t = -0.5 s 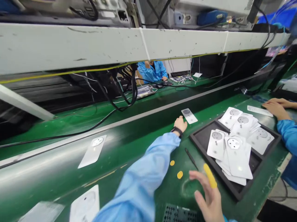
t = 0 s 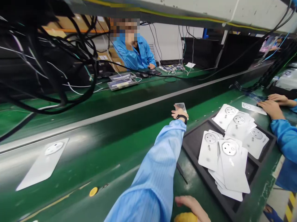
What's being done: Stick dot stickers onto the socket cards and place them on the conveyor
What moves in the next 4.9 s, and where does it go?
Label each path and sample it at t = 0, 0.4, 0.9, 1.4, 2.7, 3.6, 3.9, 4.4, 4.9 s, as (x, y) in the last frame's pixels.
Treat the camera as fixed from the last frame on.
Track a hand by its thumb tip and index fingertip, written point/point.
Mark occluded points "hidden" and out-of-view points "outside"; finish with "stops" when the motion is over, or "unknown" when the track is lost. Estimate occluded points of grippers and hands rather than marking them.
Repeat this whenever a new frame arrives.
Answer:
white socket card: (181, 109) (168, 120) (131, 150) outside outside outside outside hidden hidden

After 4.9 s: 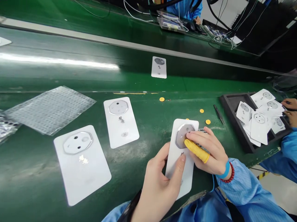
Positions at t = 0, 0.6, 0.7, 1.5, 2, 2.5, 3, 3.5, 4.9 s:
white socket card: (182, 157) (185, 158) (185, 158) (186, 154) (182, 157) (156, 153) (166, 156) (162, 154) (162, 154)
left hand: (186, 155)/(186, 150) (189, 158)/(188, 147) (189, 157)/(188, 148) (188, 156)/(190, 152) (183, 154)/(185, 155) (160, 136)/(155, 135) (176, 135)/(173, 128) (188, 136)/(188, 134) (208, 161)/(216, 155)
right hand: (193, 149)/(185, 148) (193, 145)/(193, 146) (195, 145)/(194, 144) (194, 143)/(202, 125) (191, 149)/(200, 134) (197, 123)/(197, 116) (187, 124)/(187, 119) (194, 135)/(192, 122) (201, 166)/(198, 144)

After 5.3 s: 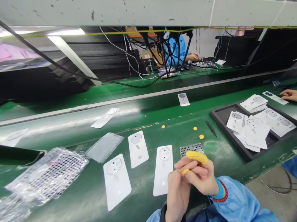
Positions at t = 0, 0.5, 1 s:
left hand: (181, 169)/(197, 165) (209, 192)/(214, 177) (209, 185)/(211, 161)
right hand: (183, 172)/(180, 161) (198, 184)/(191, 181) (207, 180)/(198, 157)

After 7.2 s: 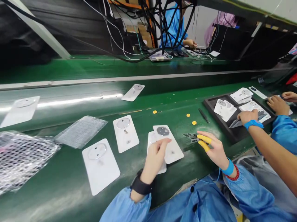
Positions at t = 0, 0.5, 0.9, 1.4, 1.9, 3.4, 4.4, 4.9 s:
white socket card: (168, 144) (174, 136) (174, 136) (174, 136) (174, 136) (173, 158) (170, 157) (169, 158)
sheet of black dot stickers: (192, 139) (186, 138) (182, 138) (182, 138) (181, 140) (178, 128) stops
left hand: (169, 138)/(172, 142) (183, 141)/(186, 144) (179, 141)/(183, 144) (180, 141)/(183, 147) (179, 139)/(183, 143) (170, 152)/(172, 149) (169, 148)/(170, 145) (167, 147)/(167, 149)
right hand: (199, 142)/(194, 137) (190, 143)/(186, 141) (184, 142)/(180, 140) (185, 141)/(180, 141) (185, 142)/(180, 143) (178, 147)/(172, 148) (178, 149)/(172, 146) (171, 151)/(166, 136)

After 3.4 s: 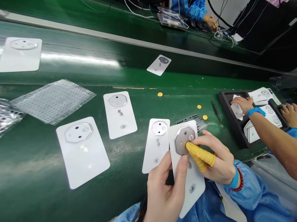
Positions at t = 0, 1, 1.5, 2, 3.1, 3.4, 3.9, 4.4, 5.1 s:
white socket card: (187, 166) (184, 165) (182, 166) (141, 151) (186, 145) (186, 145) (186, 145) (181, 145) (182, 154)
sheet of black dot stickers: (191, 123) (191, 123) (191, 123) (189, 127) (194, 128) (194, 128) (192, 129) (187, 115) (187, 115)
left hand: (186, 159)/(187, 154) (185, 153)/(183, 146) (183, 151)/(179, 151) (143, 134)/(135, 133) (185, 134)/(187, 134) (184, 134)/(186, 134) (183, 132)/(184, 131) (178, 139)/(177, 135) (177, 145)/(177, 152)
right hand: (196, 153)/(189, 153) (196, 157)/(187, 149) (189, 160)/(186, 138) (189, 136)/(187, 127) (191, 137)/(187, 136) (193, 138)/(187, 138) (189, 135)/(186, 135) (184, 131)/(180, 131) (183, 140)/(173, 138)

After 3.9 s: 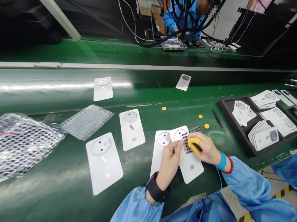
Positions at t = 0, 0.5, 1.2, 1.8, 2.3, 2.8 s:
white socket card: (187, 155) (182, 155) (183, 163) (184, 161) (185, 159) (185, 159)
sheet of black dot stickers: (193, 138) (185, 125) stops
left hand: (184, 141)/(186, 140) (178, 148)/(179, 145) (178, 154)/(178, 161) (181, 155)/(180, 163) (183, 159)/(179, 168) (184, 155)/(184, 158)
right hand: (191, 145)/(188, 145) (183, 142)/(179, 142) (183, 150)/(173, 148) (187, 146)/(188, 129) (178, 149)/(183, 123) (182, 149)/(182, 130)

